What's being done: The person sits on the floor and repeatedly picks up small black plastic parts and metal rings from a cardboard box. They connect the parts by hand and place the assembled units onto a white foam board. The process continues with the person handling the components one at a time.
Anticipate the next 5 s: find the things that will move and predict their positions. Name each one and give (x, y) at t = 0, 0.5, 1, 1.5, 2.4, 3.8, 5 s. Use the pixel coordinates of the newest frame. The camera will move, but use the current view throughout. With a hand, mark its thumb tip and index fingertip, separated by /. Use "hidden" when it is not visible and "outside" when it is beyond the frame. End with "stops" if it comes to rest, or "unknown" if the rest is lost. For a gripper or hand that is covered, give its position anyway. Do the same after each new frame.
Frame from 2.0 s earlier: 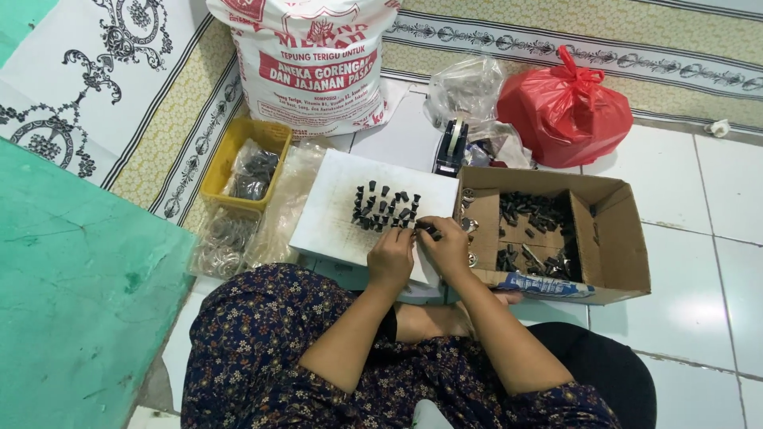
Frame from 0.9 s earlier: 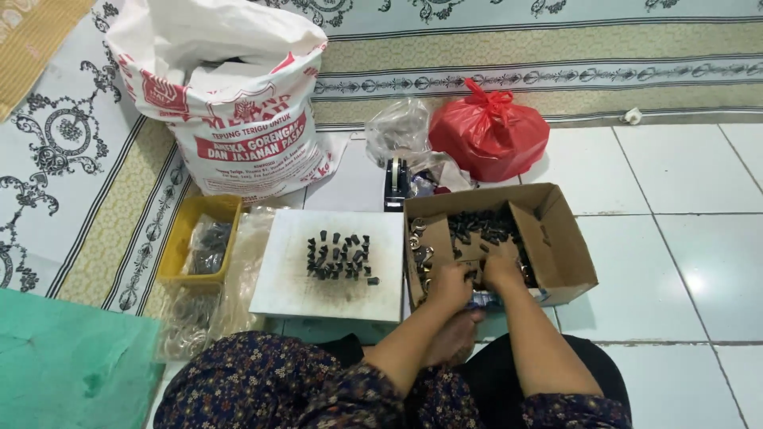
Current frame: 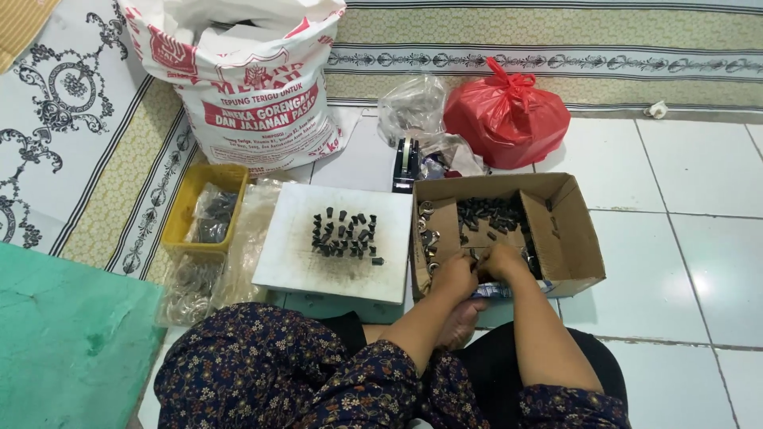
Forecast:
small black plastic part: hidden hidden hidden hidden (477, 248) (396, 297) (394, 285)
small black plastic part: hidden hidden hidden hidden (469, 254) (390, 306) (386, 294)
left hand: (473, 271)/(472, 267) (469, 257)/(469, 249) (467, 265)/(468, 259) (471, 258)/(466, 252) (471, 254)/(468, 251) (393, 300)/(394, 295) (387, 286)/(388, 288)
right hand: (478, 271)/(482, 266) (480, 257)/(483, 250) (472, 258)/(473, 252) (482, 243)/(488, 233) (475, 246)/(476, 249) (395, 295)/(397, 293) (393, 293)/(389, 283)

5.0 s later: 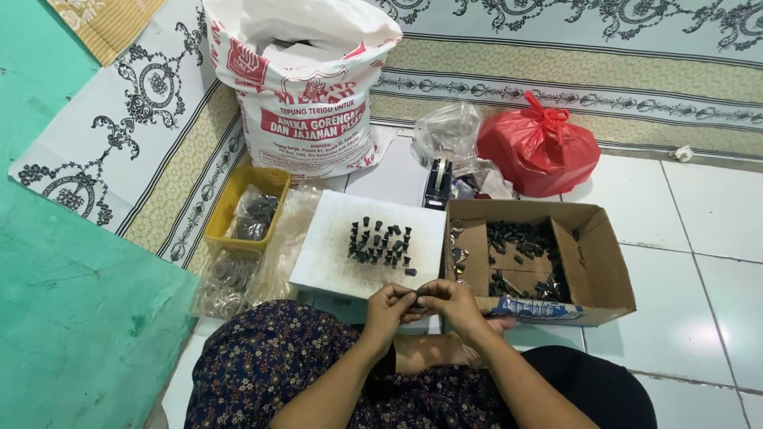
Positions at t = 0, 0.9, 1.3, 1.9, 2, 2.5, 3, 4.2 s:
left hand: (414, 295)/(415, 297) (458, 301)/(457, 299) (493, 294)/(496, 292) (495, 292)/(493, 283) (498, 292)/(495, 277) (512, 289)/(501, 267) (506, 283)/(495, 260) (493, 278)/(491, 269)
right hand: (420, 302)/(417, 293) (483, 256)/(481, 239) (513, 295)/(515, 292) (509, 295)/(510, 294) (511, 287)/(511, 282) (511, 271)/(516, 259) (504, 274)/(508, 263) (495, 271)/(499, 265)

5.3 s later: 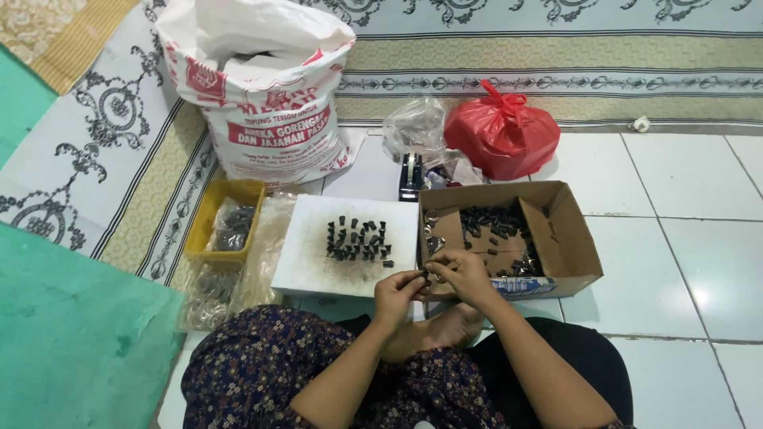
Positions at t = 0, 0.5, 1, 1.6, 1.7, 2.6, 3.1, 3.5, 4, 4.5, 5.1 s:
small black plastic part: (427, 268) (415, 276) (413, 294) (419, 298) (419, 297) (404, 245) (395, 244) hidden hidden hidden hidden
small black plastic part: (423, 279) (412, 287) (409, 300) (414, 303) (414, 303) (387, 267) (381, 255) hidden hidden hidden hidden
left hand: (422, 279)/(422, 272) (408, 285)/(409, 280) (411, 301)/(409, 295) (413, 301)/(411, 295) (413, 301)/(412, 294) (390, 278)/(387, 265) (388, 274)/(389, 261) (409, 288)/(416, 280) (483, 268)/(482, 267) (483, 276)/(482, 267) (486, 261)/(484, 253)
right hand: (427, 263)/(429, 260) (419, 273)/(417, 269) (412, 294)/(416, 290) (416, 296)/(418, 294) (415, 297)/(417, 295) (405, 247)/(409, 239) (399, 245)/(398, 236) (466, 242)/(462, 231) (510, 270)/(512, 267) (505, 269)/(503, 268) (501, 259)/(503, 248)

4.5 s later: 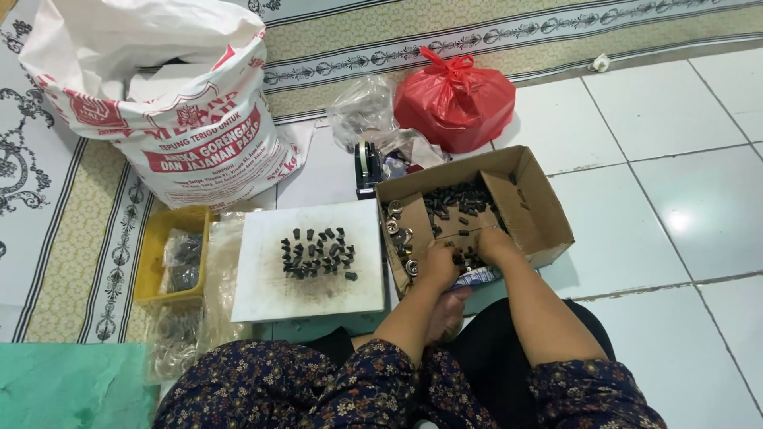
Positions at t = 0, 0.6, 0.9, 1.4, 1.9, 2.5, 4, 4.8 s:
small black plastic part: hidden hidden hidden hidden hidden hidden (439, 248) (406, 301)
small black plastic part: hidden hidden hidden hidden hidden hidden (437, 258) (405, 308)
left hand: (459, 265)/(457, 255) (458, 251)/(455, 241) (456, 253)/(452, 246) (456, 253)/(452, 253) (459, 257)/(454, 256) (449, 244)/(444, 241) (438, 262)/(436, 256) (404, 310)/(400, 302)
right hand: (482, 250)/(481, 248) (474, 243)/(475, 231) (481, 240)/(481, 227) (470, 235)/(470, 242) (470, 237)/(470, 244) (452, 242)/(455, 236) (441, 242)/(440, 241) (407, 305)/(406, 293)

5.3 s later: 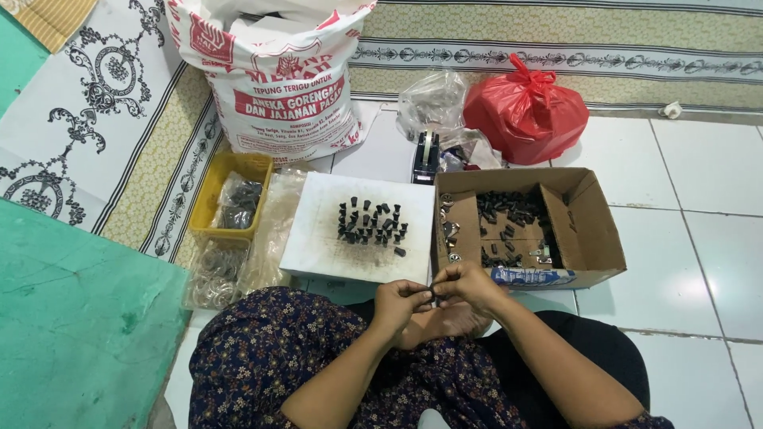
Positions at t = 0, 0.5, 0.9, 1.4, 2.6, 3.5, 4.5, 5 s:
small black plastic part: (433, 288) (418, 225) (418, 215) hidden hidden hidden hidden hidden
small black plastic part: (429, 294) (403, 230) (408, 218) hidden hidden hidden hidden hidden
small black plastic part: hidden hidden hidden hidden hidden (494, 236) (478, 230) (456, 243)
small black plastic part: hidden hidden hidden hidden hidden (487, 236) (458, 237) (447, 248)
left hand: (430, 294)/(428, 289) (403, 236)/(400, 228) (414, 221)/(414, 212) (479, 232)/(480, 225) (490, 244)/(486, 227) (489, 240)/(486, 231) (458, 242)/(456, 235) (444, 250)/(444, 245)
right hand: (430, 291)/(431, 286) (420, 227)/(422, 219) (415, 221)/(410, 212) (515, 217)/(514, 210) (502, 230)/(506, 213) (494, 240)/(496, 235) (480, 229)/(481, 223) (460, 241)/(457, 238)

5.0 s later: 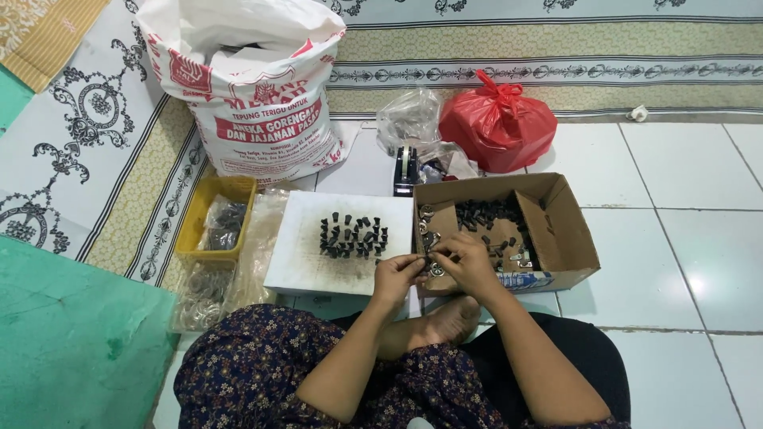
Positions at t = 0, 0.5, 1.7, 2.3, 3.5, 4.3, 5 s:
small black plastic part: (432, 254) (420, 285) (399, 222) hidden hidden hidden hidden
small black plastic part: (426, 260) (415, 290) (381, 212) (371, 218) stops
left hand: (423, 261)/(422, 257) (413, 288)/(414, 284) (382, 220)/(383, 210) (431, 231)/(435, 220) (460, 256)/(462, 244) (450, 258)/(448, 255) (443, 259)/(442, 253)
right hand: (435, 252)/(432, 249) (423, 285)/(419, 281) (402, 221)/(400, 215) (457, 220)/(453, 211) (467, 257)/(472, 247) (456, 253)/(458, 253) (446, 250)/(446, 246)

